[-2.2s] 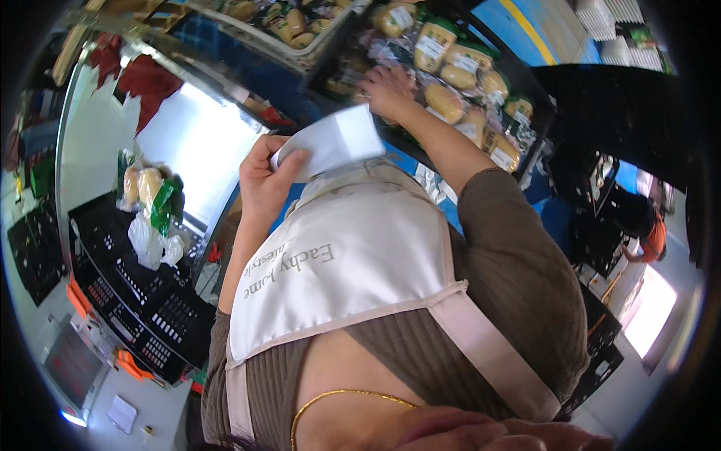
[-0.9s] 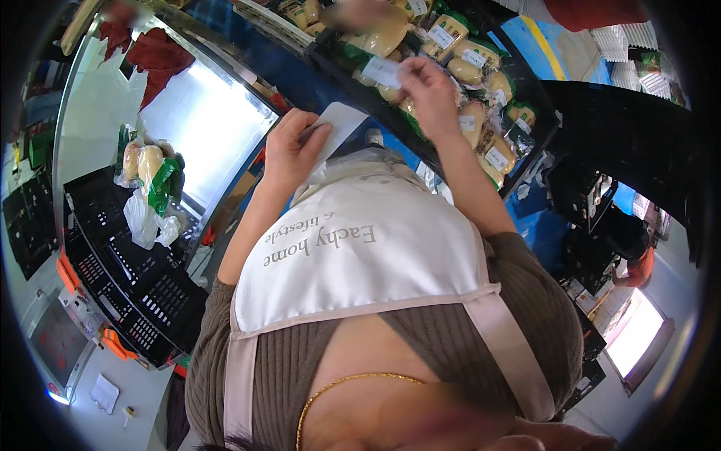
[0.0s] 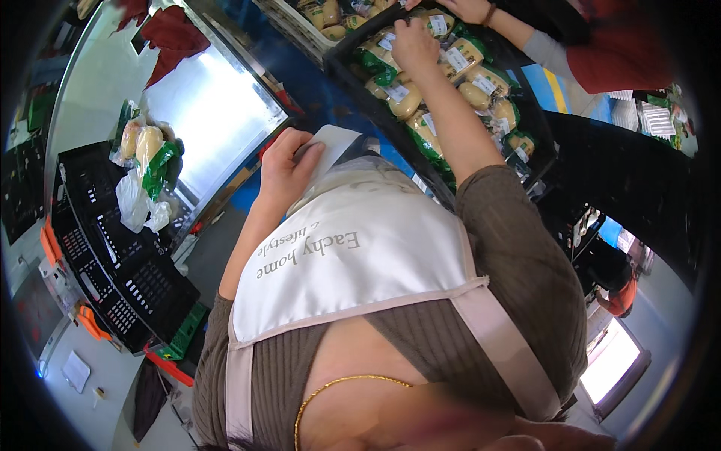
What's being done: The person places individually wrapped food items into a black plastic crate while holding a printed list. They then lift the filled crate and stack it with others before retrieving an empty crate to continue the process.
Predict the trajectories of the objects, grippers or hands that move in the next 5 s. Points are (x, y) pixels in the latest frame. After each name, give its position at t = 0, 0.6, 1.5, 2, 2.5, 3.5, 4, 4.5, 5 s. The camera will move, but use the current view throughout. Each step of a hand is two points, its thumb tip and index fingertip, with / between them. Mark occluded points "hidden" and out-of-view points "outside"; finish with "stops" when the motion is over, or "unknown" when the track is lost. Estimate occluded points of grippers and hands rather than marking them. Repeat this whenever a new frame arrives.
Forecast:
black crate filled with bagged potatoes: (445, 96) (445, 96) (445, 96) (445, 96) (452, 94) (447, 128) (447, 148) (449, 167) (469, 177)
white label backing strip: (331, 147) (312, 107) (129, 158) (106, 177) (106, 177) hidden hidden hidden hidden
small white printed sticker: (390, 42) (403, 50) stops
left hand: (320, 147)/(314, 144) (300, 88)/(298, 81) (83, 190)/(74, 179) (330, 86)/(309, 57) (355, 56)/(343, 42) (348, 17)/(355, 28) (381, 41)/(390, 57) (389, 73)/(393, 91) (400, 85)/(407, 106)
right hand: (397, 38)/(399, 32) (330, 162)/(315, 141) (418, 202)/(424, 183) (479, 206)/(481, 187) (389, 18)/(389, 23) (326, 88)/(335, 95) (330, 151)/(346, 151) (334, 154)/(347, 163) (349, 166)/(364, 169)

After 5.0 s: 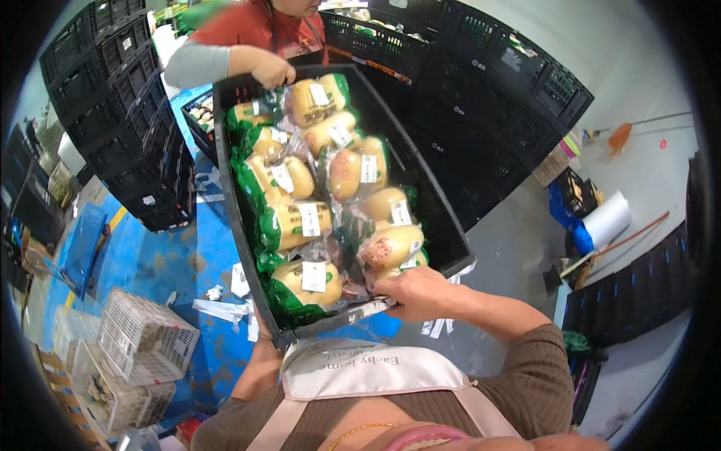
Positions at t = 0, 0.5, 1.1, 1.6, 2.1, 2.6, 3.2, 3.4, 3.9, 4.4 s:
black crate filled with bagged potatoes: (332, 192) (383, 141) (520, 55) (519, 52) (517, 59) (525, 65) (521, 70) (527, 70) (529, 73) hidden
left hand: (255, 291)/(277, 279) (278, 220)/(315, 187) (587, 123)/(584, 88) (549, 111)/(542, 99) (555, 89)/(547, 57) (573, 104)/(563, 66) (557, 103)/(542, 66) (569, 111)/(567, 73) (565, 97)/(570, 80) (465, 263)/(460, 264)
right hand: (388, 312)/(384, 294) (487, 138)/(493, 104) (577, 60)/(578, 49) (581, 71)/(584, 65) (573, 78)/(574, 74) (568, 70)/(569, 68) (565, 68)/(566, 66) (565, 70)/(566, 68) (567, 79)/(568, 77) (501, 272)/(501, 278)

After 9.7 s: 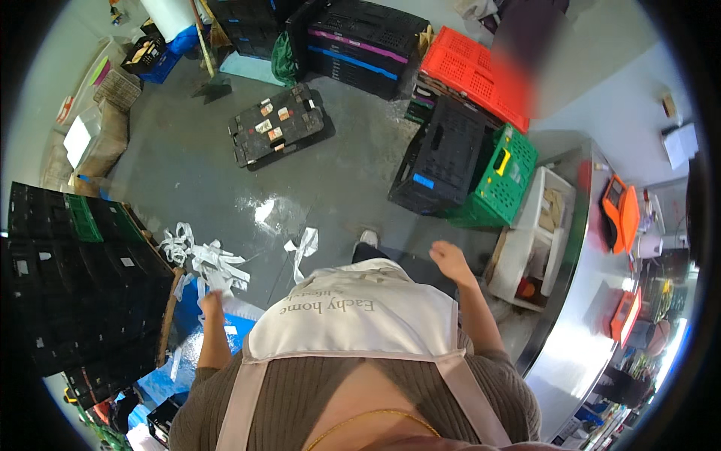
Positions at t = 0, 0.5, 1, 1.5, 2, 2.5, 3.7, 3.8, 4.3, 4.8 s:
long strip of printed labels: hidden hidden (247, 135) (324, 168) (330, 147) (346, 141) (339, 160) (343, 166) (346, 179) (348, 185)
black folding crate: (302, 25) (302, 25) (302, 25) (302, 25) (313, 22) outside (379, 28) (378, 20) (364, 4) (360, 5)
left hand: (221, 293)/(219, 294) (233, 236)/(238, 239) (237, 124)/(240, 122) (317, 141)/(318, 139) (331, 119)/(331, 117) (343, 117)/(343, 114) (337, 135)/(337, 132) (341, 143)/(342, 141) (347, 163)/(348, 159) (350, 169)/(349, 166)
right hand: (431, 253)/(434, 247) (365, 111)/(363, 105) (384, 41)/(386, 32) (377, 30)/(379, 20) (317, 10)/(306, 7) outside (384, 16)/(384, 11) (380, 3)/(379, 2) outside outside

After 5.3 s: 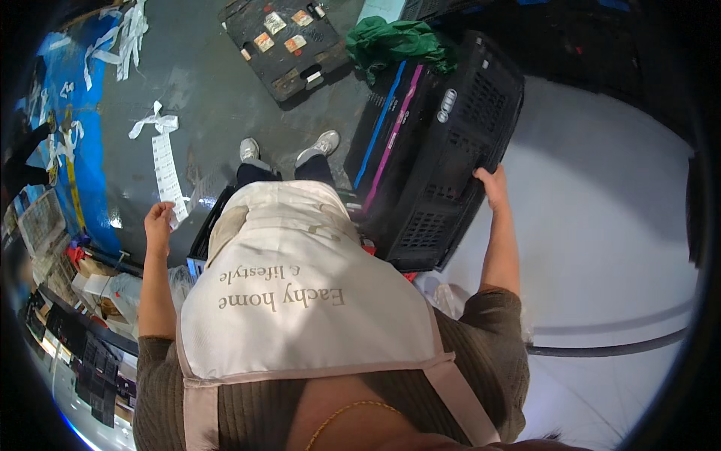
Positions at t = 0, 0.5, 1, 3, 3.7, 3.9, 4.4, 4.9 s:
long strip of printed labels: (172, 192) (181, 219) (193, 157) (109, 252) (91, 284) (72, 279) (40, 278) (34, 279)
black folding crate: (460, 156) (479, 105) (453, 68) hidden hidden hidden hidden hidden
black folding crate: (426, 151) (426, 151) (426, 151) (199, 22) (62, 117) (47, 138) (30, 167) (22, 221)
left hand: (168, 207)/(172, 206) (180, 241)/(184, 240) (185, 187)/(189, 185) (114, 263)/(112, 259) (94, 286)/(93, 284) (73, 284)/(71, 283) (40, 279)/(39, 278) (36, 282)/(35, 281)
right hand: (477, 171)/(484, 162) (499, 77)/(500, 71) (460, 166)/(467, 164) (208, 11)/(222, 5) (45, 114)/(53, 103) (31, 138)/(33, 127) unknown

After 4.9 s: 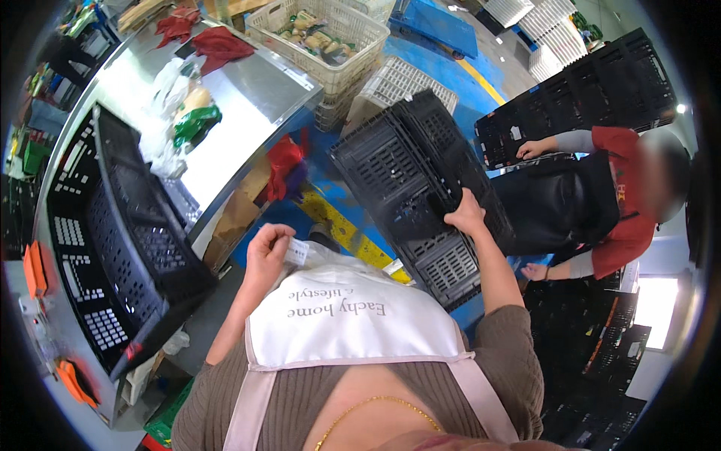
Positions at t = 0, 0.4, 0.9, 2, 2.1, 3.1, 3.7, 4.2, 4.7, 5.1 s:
long strip of printed labels: (296, 253) (309, 149) (342, 118) (343, 125) (338, 127) (216, 185) (195, 225) (187, 197) (258, 101) (301, 84)
black folding crate: (422, 197) (412, 117) (419, 88) (410, 104) (402, 99) (405, 81) (407, 84) (432, 68) (438, 60) (438, 60)
left hand: (287, 240)/(291, 238) (296, 153)/(301, 150) (330, 124)/(335, 121) (331, 121)/(334, 117) (327, 122)/(330, 117) (176, 169)/(140, 181) (134, 198)/(105, 226) (130, 157)/(103, 180) (237, 62)/(226, 49) (287, 61)/(286, 51)
right hand: (448, 220)/(465, 190) (432, 131)/(438, 108) (415, 108)/(413, 91) (427, 111)/(424, 100) (429, 109)/(425, 99) (422, 113)/(424, 118) (409, 121)/(415, 117) (413, 117)/(419, 111) (358, 106)/(354, 105) (309, 90)/(302, 88)

